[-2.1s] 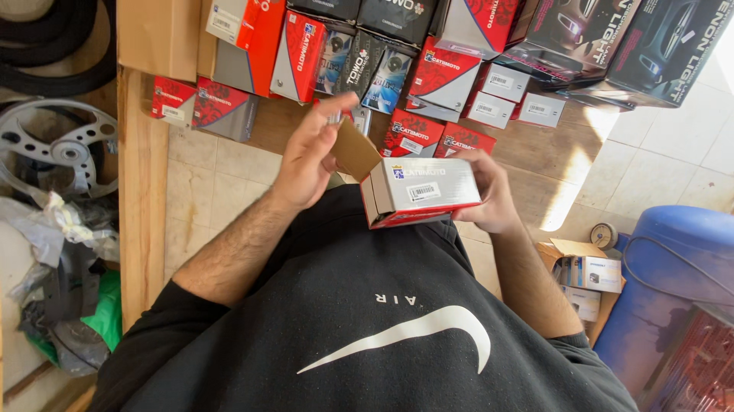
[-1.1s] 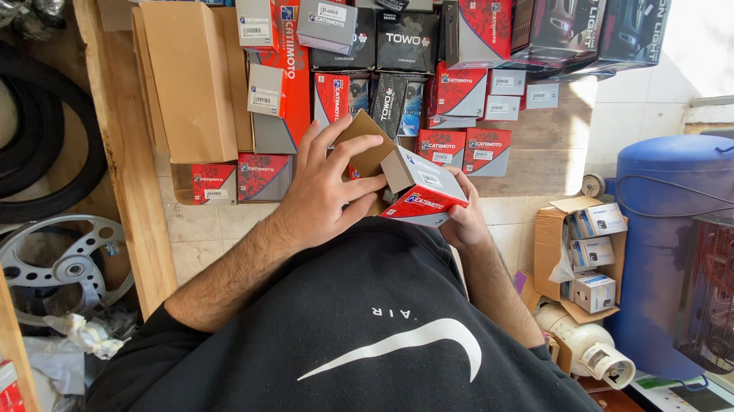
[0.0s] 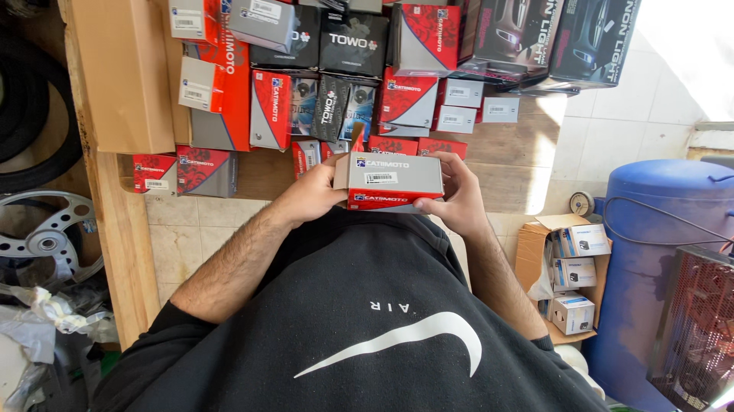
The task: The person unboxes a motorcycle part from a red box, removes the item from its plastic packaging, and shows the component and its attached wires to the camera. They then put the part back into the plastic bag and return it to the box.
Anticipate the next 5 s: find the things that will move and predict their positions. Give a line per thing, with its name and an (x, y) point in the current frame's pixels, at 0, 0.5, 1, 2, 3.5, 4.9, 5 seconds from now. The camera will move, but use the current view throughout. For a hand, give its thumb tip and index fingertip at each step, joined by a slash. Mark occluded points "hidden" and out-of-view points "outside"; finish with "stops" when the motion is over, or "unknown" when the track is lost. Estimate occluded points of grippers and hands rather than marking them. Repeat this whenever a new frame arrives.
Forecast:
red and grey Catimoto box: (395, 181) (407, 178) (413, 162) (423, 153) stops
clear plastic bag: hidden hidden (342, 160) (345, 162) (345, 164) (338, 86) (339, 88)
black ignition switch with wires: hidden hidden (349, 162) (347, 165) (351, 174) (377, 185) (377, 183)
left hand: (354, 194)/(363, 171) (355, 180)/(351, 187) (310, 167)/(309, 160) (329, 168)/(318, 144) (309, 152)/(327, 157) (336, 120)/(317, 107) (371, 185)/(374, 160)
right hand: (412, 207)/(428, 156) (428, 209)/(438, 159) (430, 186)/(442, 145) (365, 194)/(383, 190) (377, 178)/(376, 166) (386, 177)/(378, 163) (388, 174)/(382, 163)

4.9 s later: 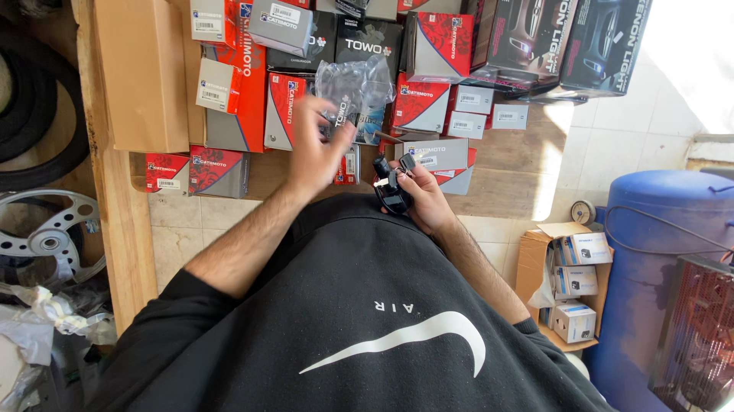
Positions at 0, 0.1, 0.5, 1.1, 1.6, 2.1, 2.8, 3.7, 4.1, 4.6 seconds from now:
black ignition switch with wires: (390, 187) (390, 185) (382, 169) (355, 172) (343, 176) (356, 190) (363, 173) (355, 150) (371, 181) (350, 177)
black-headed keys: (407, 162) (409, 163) (418, 154) (405, 174) (386, 177) (402, 187) (408, 182) (413, 180) (412, 194) (408, 211)
left hand: (354, 121)/(335, 107) (386, 185)/(388, 161) (390, 184)/(382, 147) (385, 187)/(370, 161) (369, 174)/(359, 161) (380, 189)/(377, 181) (367, 156)/(373, 156) (342, 169)/(334, 109) (377, 205)/(368, 147) (342, 187)/(336, 149)
right hand: (399, 179)/(391, 165) (400, 176)/(394, 165) (412, 164)/(408, 139) (404, 183)/(420, 177) (393, 186)/(393, 165) (399, 191)/(401, 188) (409, 185)/(421, 195) (416, 172)/(413, 191) (399, 191)/(404, 191) (408, 197)/(405, 206)

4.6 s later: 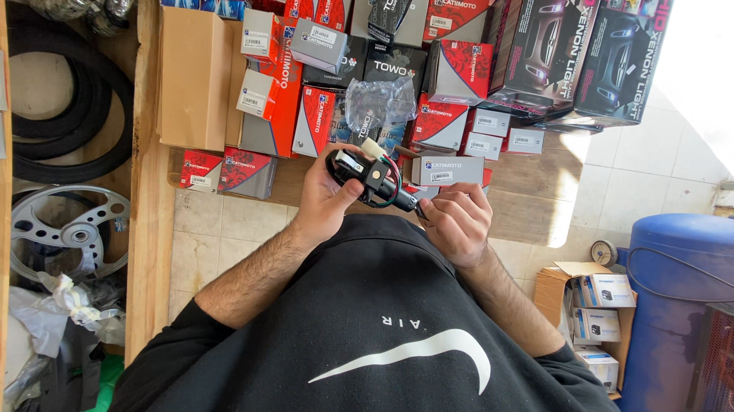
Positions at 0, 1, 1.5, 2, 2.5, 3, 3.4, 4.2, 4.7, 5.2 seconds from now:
black ignition switch with wires: (370, 177) (361, 180) (360, 196) (353, 179) (351, 176) (353, 177) (350, 172) (252, 127) (315, 162) (328, 168)
black-headed keys: (422, 213) (418, 221) (406, 240) (410, 220) (403, 213) (404, 209) (401, 213) (423, 210) (427, 200) (415, 269)
left hand: (363, 184)/(359, 152) (363, 182)/(365, 156) (358, 211)/(369, 175) (353, 177)/(352, 162) (348, 164)/(342, 164) (352, 175)/(342, 163) (337, 162)/(344, 154) (221, 111)/(242, 118) (295, 146)/(307, 152) (306, 151)/(322, 159)
right hand: (423, 200)/(420, 209) (408, 208)/(414, 215) (403, 236)/(411, 260) (397, 225)/(412, 227) (391, 218)/(401, 203) (410, 202)/(395, 230) (384, 208)/(391, 207) (425, 190)/(408, 200) (411, 190)/(422, 197) (418, 283)/(415, 264)

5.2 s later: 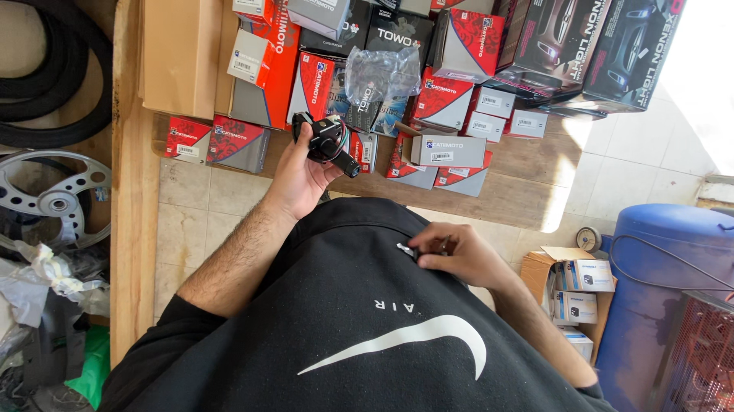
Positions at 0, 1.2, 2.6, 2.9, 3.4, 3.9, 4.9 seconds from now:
black ignition switch with wires: (327, 141) (341, 148) (340, 157) (337, 162) (335, 160) (337, 156) (289, 133)
black-headed keys: (413, 250) (398, 187) (395, 188) (401, 200) (399, 196) (388, 181) (416, 192)
left hand: (305, 122)/(321, 131) (329, 140)/(335, 133) (336, 154)/(332, 137) (348, 168)/(340, 140) (329, 153)/(328, 143) (331, 147)/(328, 145) (272, 123)/(273, 120)
right hand: (415, 263)/(413, 245) (401, 196)/(412, 195) (381, 185)/(391, 184) (389, 178)/(389, 207) (378, 191)/(383, 201) (382, 180)/(394, 185) (406, 185)/(412, 185)

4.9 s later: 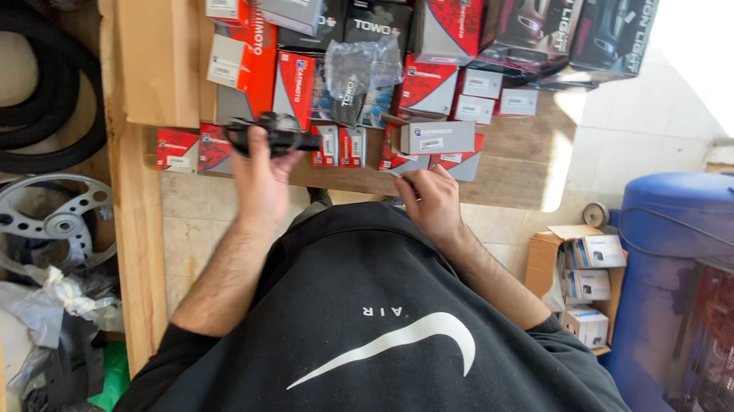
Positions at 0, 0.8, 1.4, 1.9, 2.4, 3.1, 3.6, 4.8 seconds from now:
clear plastic bag: (362, 68) (362, 68) (365, 63) (350, 72) (355, 71) (387, 64) (392, 66) (414, 82)
black ignition switch with wires: (273, 136) (363, 147) (419, 139) (429, 118) (405, 109) (408, 96) (403, 92) (428, 120)
black-headed keys: (406, 183) (397, 182) (425, 192) (436, 172) hidden hidden hidden hidden
left hand: (254, 127)/(256, 124) (376, 151)/(368, 138) (406, 67)/(379, 79) (373, 84)/(375, 79) (366, 84)/(361, 85) (398, 115)/(396, 115) (417, 123)/(413, 121) (433, 151)/(433, 136)
right hand: (395, 177)/(402, 177) (397, 181)/(392, 172) (408, 164)/(420, 163) (418, 141)/(422, 140) (397, 131)/(404, 135) (401, 114)/(402, 121) (397, 115)/(406, 111) (435, 120)/(410, 147)

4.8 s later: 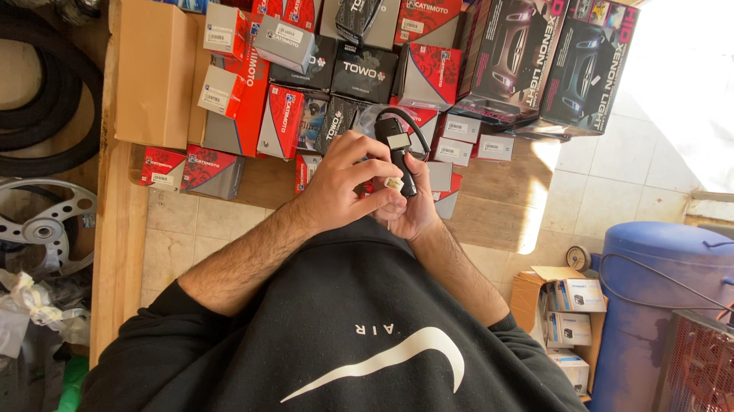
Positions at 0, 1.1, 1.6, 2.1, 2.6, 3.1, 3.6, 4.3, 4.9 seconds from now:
clear plastic bag: (374, 121) (374, 121) (380, 135) (378, 131) (361, 159) (327, 208) (332, 214) (332, 214) (336, 150)
black ignition switch with wires: (400, 158) (357, 207) (367, 197) (358, 172) (357, 205) (343, 216) (342, 205) (341, 205) (339, 149)
left hand: (400, 189)/(400, 174) (366, 239)/(366, 195) (374, 216)/(368, 188) (374, 173)/(358, 162) (357, 191)/(363, 181) (332, 205)/(327, 200) (323, 197)/(329, 193) (321, 203)/(339, 195) (316, 155)/(338, 131)
right hand: (411, 157)/(386, 181) (367, 209)/(366, 206) (397, 158)/(398, 153) (387, 169)/(381, 166) (365, 188)/(359, 187) (365, 217)/(367, 213) (368, 211)/(369, 193) (358, 223)/(347, 226) (355, 171)/(357, 173)

